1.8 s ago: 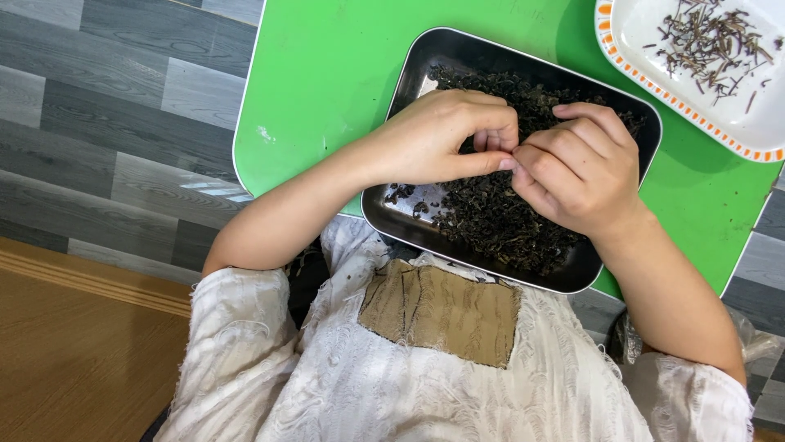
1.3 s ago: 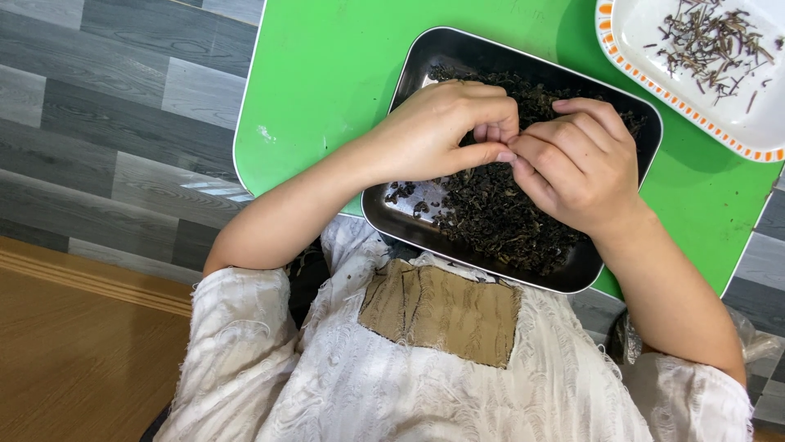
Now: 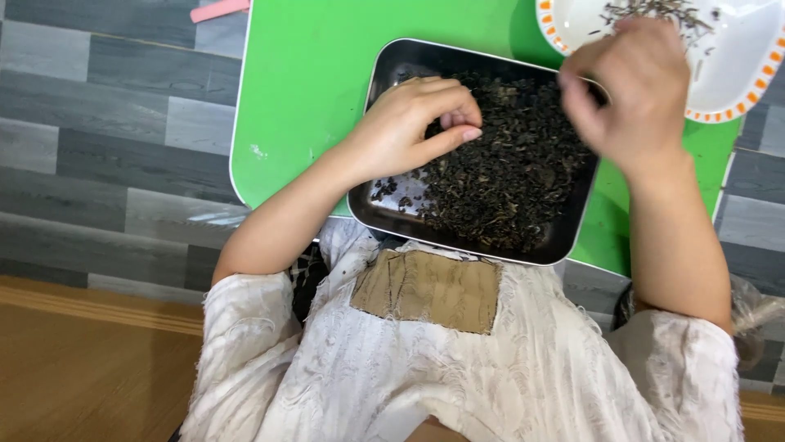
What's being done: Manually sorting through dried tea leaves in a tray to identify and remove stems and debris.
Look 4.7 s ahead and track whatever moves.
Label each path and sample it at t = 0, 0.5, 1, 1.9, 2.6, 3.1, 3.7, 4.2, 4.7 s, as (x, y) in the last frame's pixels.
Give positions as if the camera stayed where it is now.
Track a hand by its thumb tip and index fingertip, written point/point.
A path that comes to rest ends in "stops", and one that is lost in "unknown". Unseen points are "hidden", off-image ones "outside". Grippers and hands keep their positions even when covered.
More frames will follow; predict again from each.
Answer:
left hand: (478, 131)/(473, 129) (470, 132)/(462, 125) (449, 99)/(456, 96) (446, 114)/(455, 103) (451, 140)/(453, 121) (449, 129)/(447, 120) (429, 105)/(452, 111) (440, 114)/(458, 111) (454, 123)/(462, 110)
right hand: (573, 61)/(577, 74) (604, 44)/(614, 40) (540, 95)/(545, 82) (509, 120)/(510, 112) (479, 145)/(478, 129) (487, 146)/(488, 134) (482, 140)/(500, 133) (485, 118)/(483, 107) (486, 119)/(490, 114)

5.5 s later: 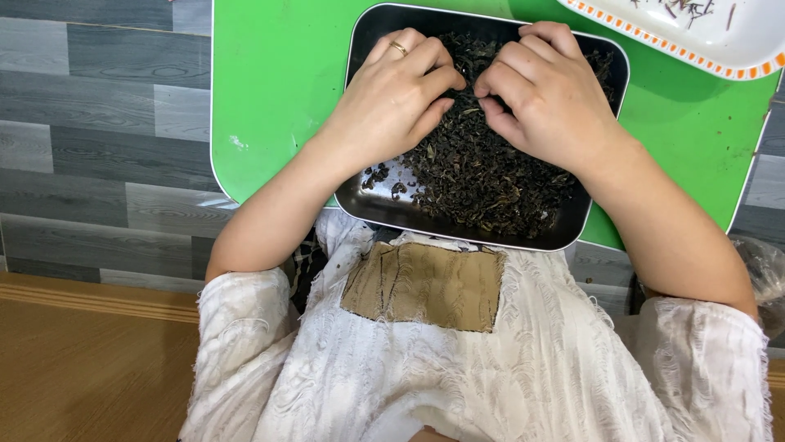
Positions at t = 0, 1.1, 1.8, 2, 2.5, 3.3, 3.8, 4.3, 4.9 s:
left hand: (452, 103)/(459, 83) (457, 109)/(447, 97) (457, 109)/(450, 99) stops
right hand: (483, 90)/(486, 92) (459, 115)/(478, 105) (460, 110)/(482, 107) stops

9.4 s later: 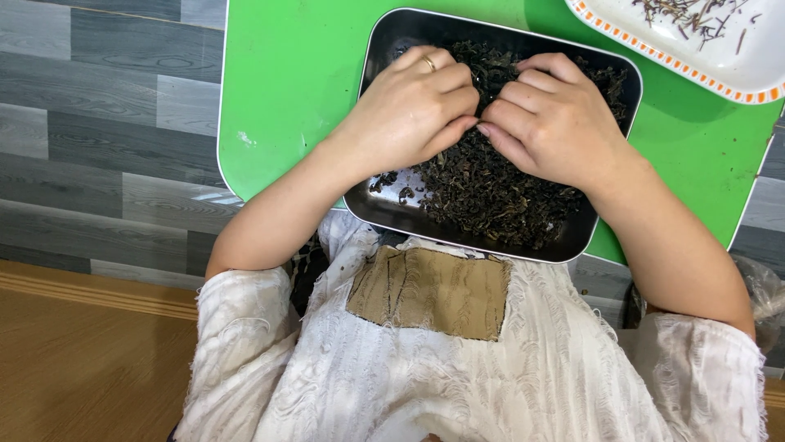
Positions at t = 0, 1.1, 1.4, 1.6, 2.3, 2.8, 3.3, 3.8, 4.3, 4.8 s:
left hand: (476, 120)/(460, 111) (445, 169)/(453, 136) (455, 120)/(459, 112) (464, 106)/(456, 91) (470, 93)/(488, 61) (437, 120)/(449, 122) (449, 107)/(463, 99) (444, 143)/(463, 128) (457, 124)/(453, 112) (455, 117)/(463, 107)
right hand: (475, 118)/(500, 119) (495, 198)/(477, 118) (522, 127)/(515, 120) (520, 109)/(520, 109) (493, 135)/(497, 128) (491, 129)/(498, 122) (486, 132)/(494, 125) stops

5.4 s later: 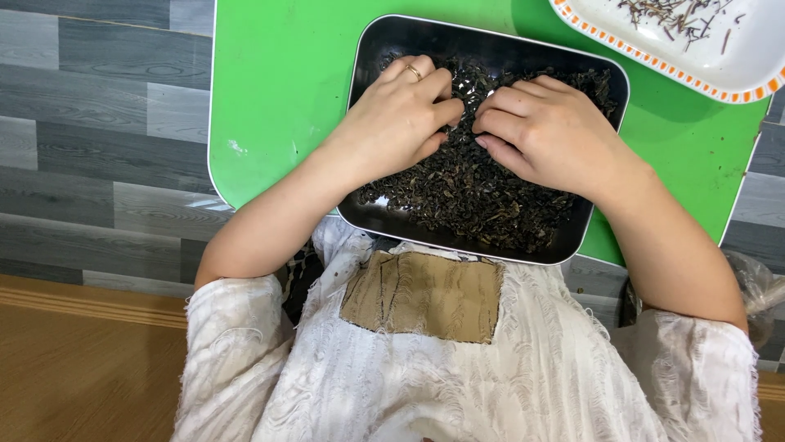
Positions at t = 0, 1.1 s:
left hand: (439, 135)/(447, 116) (459, 123)/(455, 125)

